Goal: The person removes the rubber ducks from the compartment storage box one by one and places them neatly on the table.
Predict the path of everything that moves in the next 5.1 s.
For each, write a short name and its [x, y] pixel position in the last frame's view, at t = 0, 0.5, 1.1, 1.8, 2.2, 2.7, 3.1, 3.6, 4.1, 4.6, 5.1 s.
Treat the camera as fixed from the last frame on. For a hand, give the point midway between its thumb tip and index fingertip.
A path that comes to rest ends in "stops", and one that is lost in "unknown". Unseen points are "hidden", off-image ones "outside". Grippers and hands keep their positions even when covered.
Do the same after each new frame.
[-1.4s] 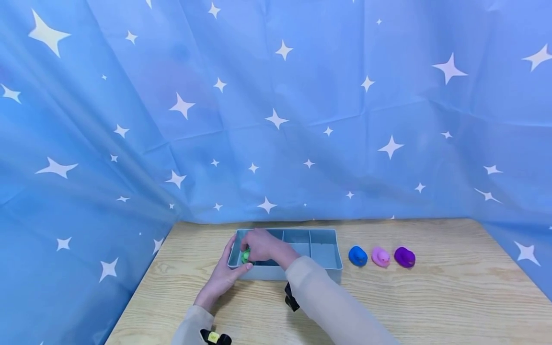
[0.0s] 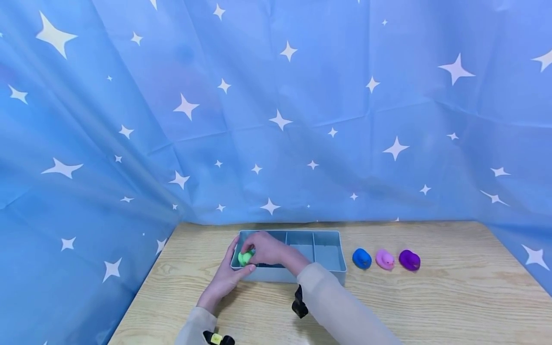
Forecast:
green rubber duck: [246, 258] [244, 252] [247, 248] [262, 242] [294, 238] [359, 234] [398, 235] [429, 244] [436, 259] stops
right hand: [251, 260] [249, 252] [251, 245] [267, 241] [300, 237] [366, 234] [406, 234] [437, 244] [446, 260] stops

